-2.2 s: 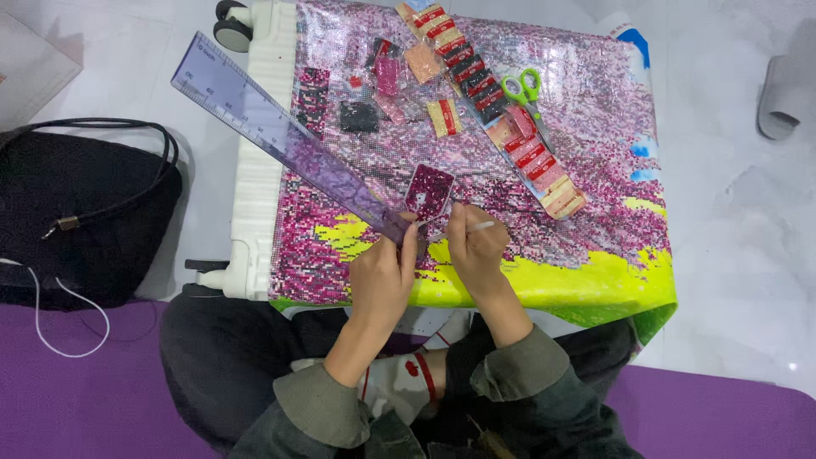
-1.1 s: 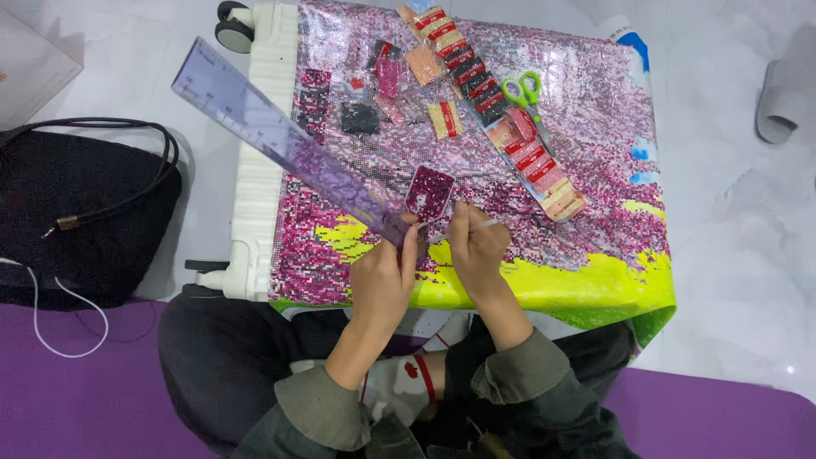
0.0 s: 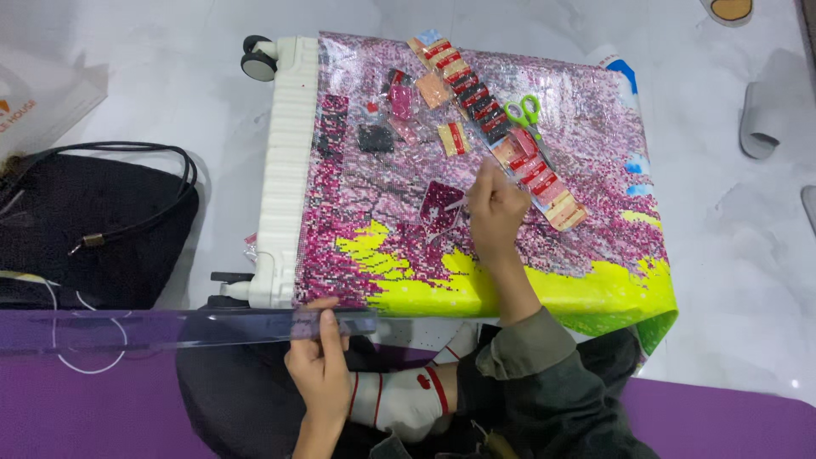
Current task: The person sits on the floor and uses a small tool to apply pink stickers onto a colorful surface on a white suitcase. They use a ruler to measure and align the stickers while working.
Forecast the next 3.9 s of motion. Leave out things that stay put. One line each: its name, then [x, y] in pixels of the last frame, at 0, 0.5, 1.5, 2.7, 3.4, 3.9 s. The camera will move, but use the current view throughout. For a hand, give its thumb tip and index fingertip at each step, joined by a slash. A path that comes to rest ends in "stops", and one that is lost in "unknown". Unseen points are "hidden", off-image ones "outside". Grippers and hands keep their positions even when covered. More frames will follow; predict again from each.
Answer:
right hand: [488, 167]/[476, 206] [461, 174]/[462, 208] [459, 177]/[457, 207] [459, 177]/[461, 207] [458, 177]/[456, 203] [495, 184]/[469, 198]

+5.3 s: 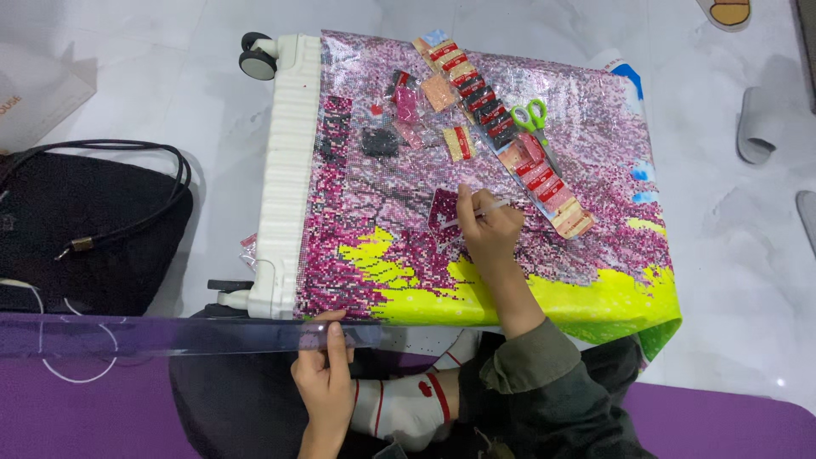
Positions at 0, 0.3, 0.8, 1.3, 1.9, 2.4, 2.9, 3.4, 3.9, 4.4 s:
clear purple plastic ruler: [191, 335] [191, 338] [193, 343] [252, 243] [321, 208] [321, 207] [317, 206] [315, 204] [347, 186] [354, 184]
thin white applicator pen: [476, 213] [471, 216] [493, 209] [518, 253] [490, 252] [484, 256] [477, 260] [491, 255] [481, 258] [498, 242]
left hand: [333, 331]/[343, 318] [332, 330]/[342, 319] [341, 339]/[351, 323] [415, 283]/[419, 271] [439, 265]/[436, 279] [436, 266]/[433, 276] [435, 266]/[433, 272] [433, 267]/[430, 280] [451, 255]/[443, 276] [447, 259]/[441, 280]
right hand: [459, 190]/[461, 217] [452, 192]/[455, 205] [507, 170]/[489, 206] [536, 206]/[504, 246] [484, 228]/[484, 259] [476, 231]/[478, 262] [465, 239]/[473, 266] [484, 231]/[480, 264] [471, 232]/[478, 264] [490, 219]/[483, 256]

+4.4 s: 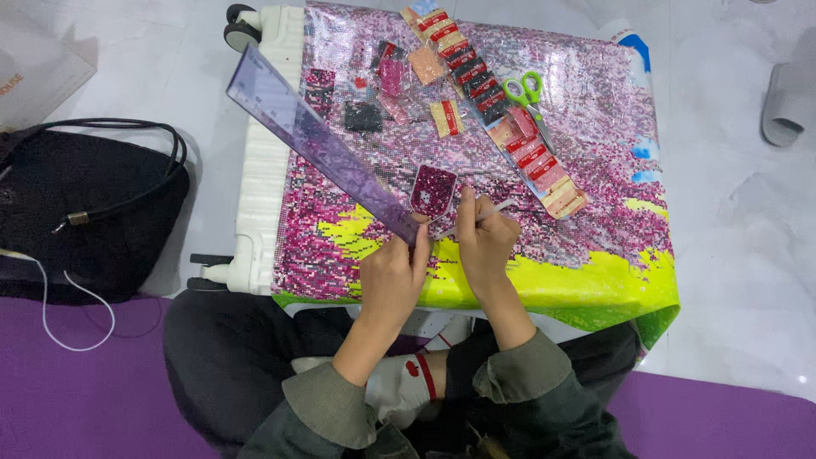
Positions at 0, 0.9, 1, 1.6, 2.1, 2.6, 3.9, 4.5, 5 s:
clear purple plastic ruler: [326, 156] [208, 228] [200, 242] [195, 254] [193, 261] [128, 369] [125, 342] [134, 346] [181, 351]
thin white applicator pen: [477, 218] [476, 227] [475, 228] [478, 230] [472, 231] [493, 317] [458, 185] [453, 181] [502, 194]
left hand: [422, 234]/[418, 256] [379, 253]/[385, 246] [372, 261]/[376, 255] [367, 271]/[372, 255] [365, 275]/[367, 261] [273, 332]/[278, 320] [234, 319]/[236, 333] [235, 321]/[239, 327] [220, 324]/[228, 316]
right hand: [469, 194]/[462, 232] [469, 201]/[460, 234] [468, 201]/[461, 237] [470, 206]/[461, 236] [465, 206]/[460, 239] [483, 292]/[488, 255] [456, 155]/[454, 184] [447, 156]/[452, 192] [531, 151]/[513, 195]

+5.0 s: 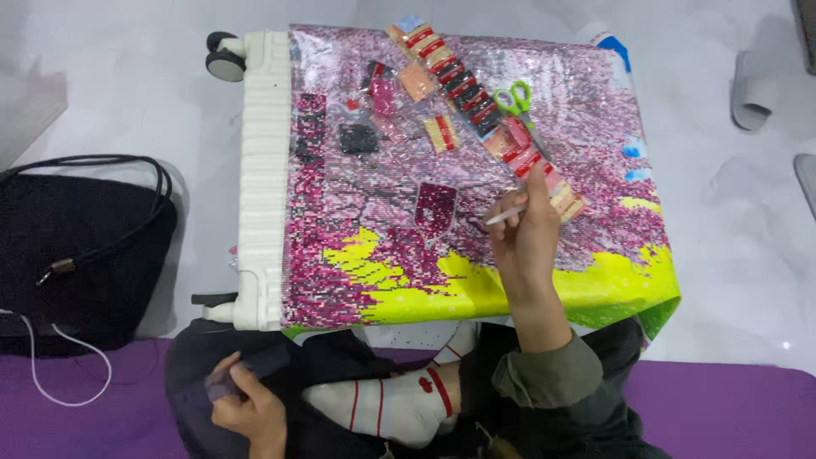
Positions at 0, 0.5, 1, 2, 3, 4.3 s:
clear purple plastic ruler: [191, 402] [234, 334] [249, 313] [253, 266] [251, 261] [273, 220]
thin white applicator pen: [513, 212] [540, 251] [515, 243] [481, 244] stops
left hand: [230, 367]/[236, 358] [406, 304]/[412, 293] [413, 280]/[414, 270] [416, 257]/[415, 244] [415, 260]/[414, 246] [422, 252]/[421, 241]
right hand: [537, 167]/[524, 212] [531, 224]/[508, 261] [500, 217]/[490, 258] [459, 221]/[459, 246] [457, 220]/[462, 251] [476, 213]/[461, 241]

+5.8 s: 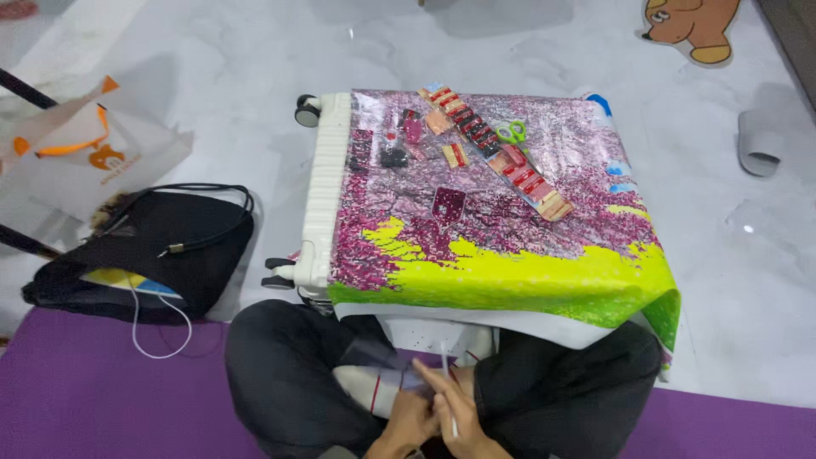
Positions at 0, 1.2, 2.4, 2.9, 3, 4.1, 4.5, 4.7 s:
clear purple plastic ruler: [380, 362] [318, 349] [278, 287] [270, 293] [269, 296] [290, 265] [315, 188] [336, 172]
thin white applicator pen: [449, 389] [476, 351] [459, 185] [459, 188] [458, 191] [482, 203] [477, 217] [474, 216]
left hand: [443, 393]/[430, 400] [391, 356]/[405, 358] [374, 302]/[389, 309] [375, 309]/[391, 313] [375, 312]/[392, 317] [393, 277]/[392, 279] [424, 220]/[431, 218] [431, 217]/[437, 217]
right hand: [439, 396]/[421, 365] [477, 337]/[467, 331] [448, 167]/[453, 191] [458, 162]/[461, 190] [454, 165]/[459, 192] [482, 173]/[468, 205] [467, 194]/[468, 223] [464, 193]/[468, 225]

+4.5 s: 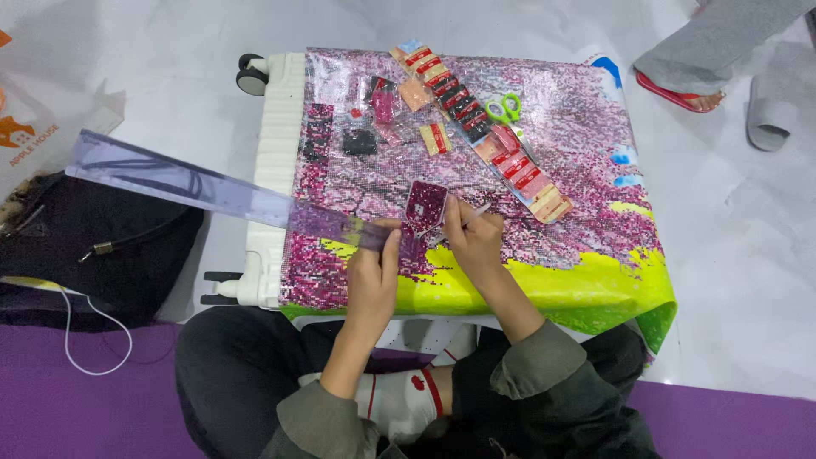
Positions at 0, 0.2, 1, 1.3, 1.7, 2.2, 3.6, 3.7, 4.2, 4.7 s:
clear purple plastic ruler: [249, 201] [276, 178] [310, 173] [311, 172] [309, 173] [304, 177] [178, 429] [177, 430] [178, 422] [320, 351]
thin white applicator pen: [459, 229] [455, 229] [447, 238] [456, 231] [452, 232] [458, 229] [453, 235] [448, 237] [517, 330] [463, 390]
left hand: [393, 238]/[401, 233] [401, 234]/[410, 231] [411, 239]/[416, 235] [413, 235]/[418, 230] [413, 234]/[418, 228] [409, 237]/[413, 232] [299, 364]/[309, 349] [300, 364]/[310, 349] [308, 366]/[315, 353] [388, 381]/[376, 396]
right hand: [446, 200]/[448, 235] [444, 200]/[448, 239] [433, 211]/[446, 243] [443, 205]/[451, 240] [437, 207]/[448, 240] [445, 203]/[447, 238] [437, 215]/[443, 245] [433, 216]/[444, 245] [549, 309]/[517, 332] [476, 371]/[446, 396]

